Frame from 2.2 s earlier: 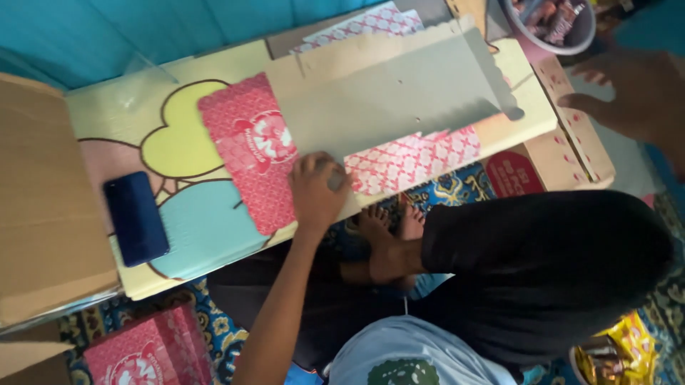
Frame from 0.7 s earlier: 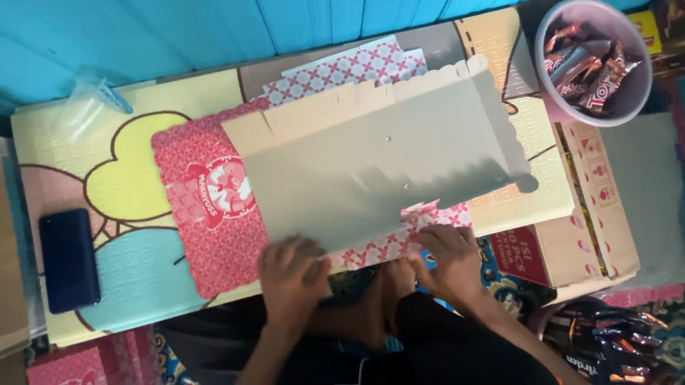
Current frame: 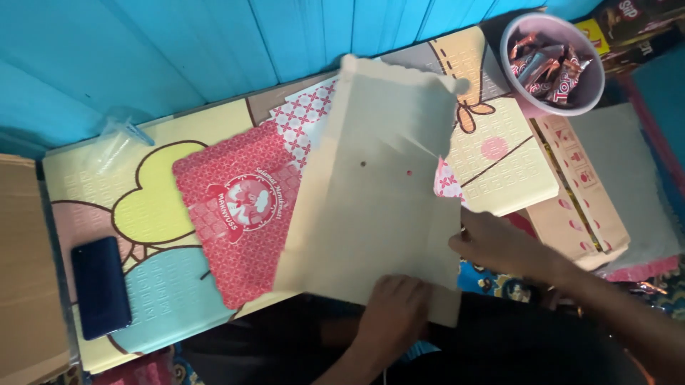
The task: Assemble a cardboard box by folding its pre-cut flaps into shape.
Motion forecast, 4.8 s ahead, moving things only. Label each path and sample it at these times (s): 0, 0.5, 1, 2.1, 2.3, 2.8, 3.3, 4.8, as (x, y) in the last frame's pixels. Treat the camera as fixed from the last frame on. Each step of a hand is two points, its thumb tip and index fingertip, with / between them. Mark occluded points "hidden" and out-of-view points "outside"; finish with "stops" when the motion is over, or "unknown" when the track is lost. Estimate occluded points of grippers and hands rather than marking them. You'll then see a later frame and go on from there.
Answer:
die-cut cardboard box blank with red-and-white patterned flaps: (375, 195) (358, 190) (344, 187) stops
left hand: (425, 309)/(427, 295) (416, 315)/(426, 295) (393, 202)/(395, 194) (389, 187)/(394, 166) (391, 189)/(389, 174) (395, 196)/(396, 171) (402, 197)/(398, 178) (417, 205)/(414, 191)
right hand: (454, 241)/(449, 236) (449, 180)/(440, 163) (424, 139)/(408, 116) (400, 161)/(394, 155) (406, 162)/(404, 157) (403, 167)/(406, 168) (411, 161)/(420, 163) (425, 172)/(436, 177)

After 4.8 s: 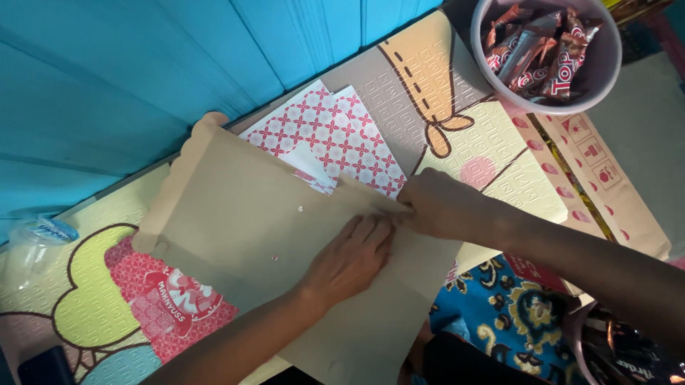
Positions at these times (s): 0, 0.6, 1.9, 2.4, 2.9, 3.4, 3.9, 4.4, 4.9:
left hand: (392, 256)/(388, 236) (407, 267)/(399, 241) (417, 297)/(411, 243) (367, 291)/(354, 245) (348, 253)/(370, 228) (346, 252)/(356, 233) stops
right hand: (396, 217)/(413, 216) (412, 212)/(426, 214) (410, 234)/(405, 230) (392, 250)/(362, 224) (376, 283)/(357, 227) (353, 252)/(329, 194) (352, 258)/(333, 198) (359, 260)/(341, 200) (369, 262)/(350, 203)

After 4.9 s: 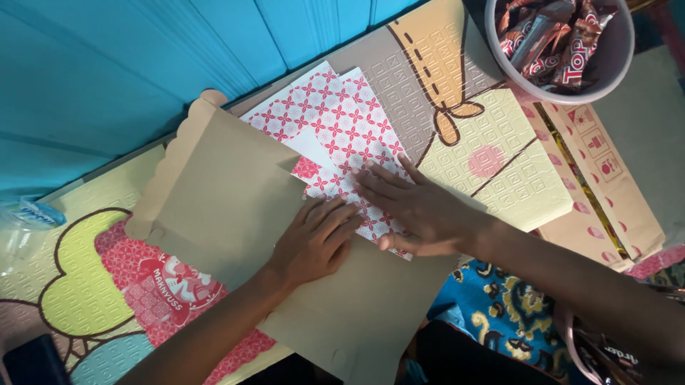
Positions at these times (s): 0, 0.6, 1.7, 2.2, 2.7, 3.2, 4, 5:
die-cut cardboard box blank with red-and-white patterned flaps: (294, 233) (294, 233) (296, 233) (295, 234) (297, 234) (297, 234) (296, 234) (327, 254)
left hand: (350, 236)/(360, 222) (347, 236)/(362, 219) (348, 235)/(361, 220) (350, 235)/(362, 221) (352, 234)/(362, 217) (351, 234)/(363, 214) (349, 234)/(361, 215) (238, 289)/(224, 255)
right hand: (378, 250)/(357, 189) (383, 264)/(362, 193) (403, 280)/(376, 202) (411, 283)/(382, 207) (416, 288)/(390, 211) (424, 292)/(395, 214) (437, 302)/(410, 224) (447, 274)/(435, 266)

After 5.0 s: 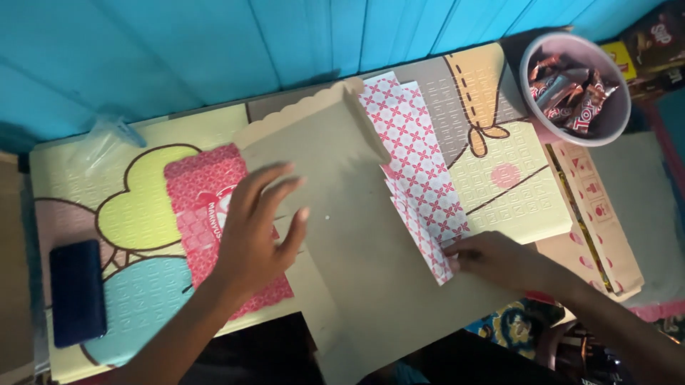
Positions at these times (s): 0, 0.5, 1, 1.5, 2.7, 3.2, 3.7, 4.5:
die-cut cardboard box blank with red-and-white patterned flaps: (351, 230) (329, 229) (340, 225) (301, 209) (307, 205) (309, 203) (309, 204) (305, 208)
left hand: (303, 210)/(302, 177) (189, 364)/(174, 350) (280, 332)/(225, 299) (215, 266)/(146, 240) (297, 263)/(296, 258) stops
right hand: (457, 262)/(445, 258) (423, 277)/(416, 273) (402, 301)/(403, 300) (373, 287)/(363, 263) (352, 294)/(345, 250) (351, 291)/(340, 258) (346, 295)/(334, 265) (323, 296)/(314, 289)

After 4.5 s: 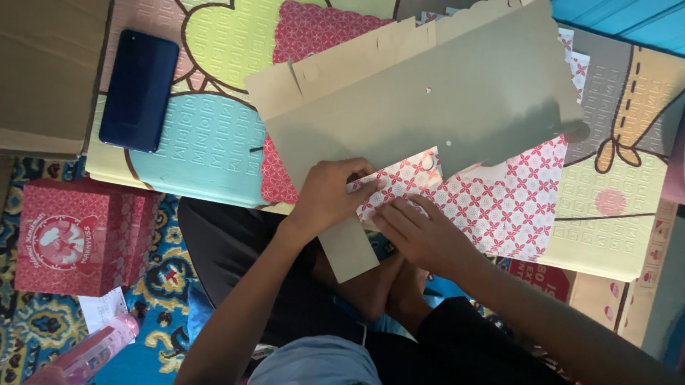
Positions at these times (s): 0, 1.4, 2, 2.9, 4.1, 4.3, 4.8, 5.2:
die-cut cardboard box blank with red-and-white patterned flaps: (413, 133) (413, 173) (414, 174) (417, 187) stops
left hand: (377, 184)/(377, 179) (364, 283)/(377, 273) (367, 285)/(372, 281) (348, 310)/(368, 294) (347, 311)/(364, 296) stops
right hand: (383, 227)/(377, 216) (408, 282)/(390, 273) (394, 289)/(386, 281) (410, 291)/(383, 269) (402, 271)/(390, 262) (398, 264)/(393, 259) (409, 263)/(394, 248) (414, 262)/(396, 244)

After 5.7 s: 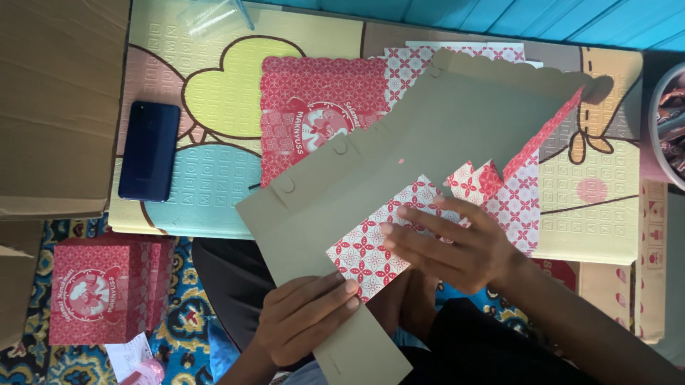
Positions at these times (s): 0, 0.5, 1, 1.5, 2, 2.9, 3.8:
die-cut cardboard box blank with red-and-white patterned flaps: (396, 199) (397, 199) (398, 198) (396, 199) (396, 198) (395, 198) (401, 177)
left hand: (342, 314)/(354, 297) (340, 313)/(352, 299) (342, 315)/(352, 299) (338, 318)/(350, 298) (341, 312)/(349, 298) (339, 314)/(347, 298) (378, 295)/(388, 280)
right hand: (389, 248)/(390, 244) (397, 240)/(386, 235) (396, 230)/(392, 227) (404, 227)/(398, 222) (407, 223)/(402, 216) (422, 211)/(415, 203) (447, 192)/(434, 172)

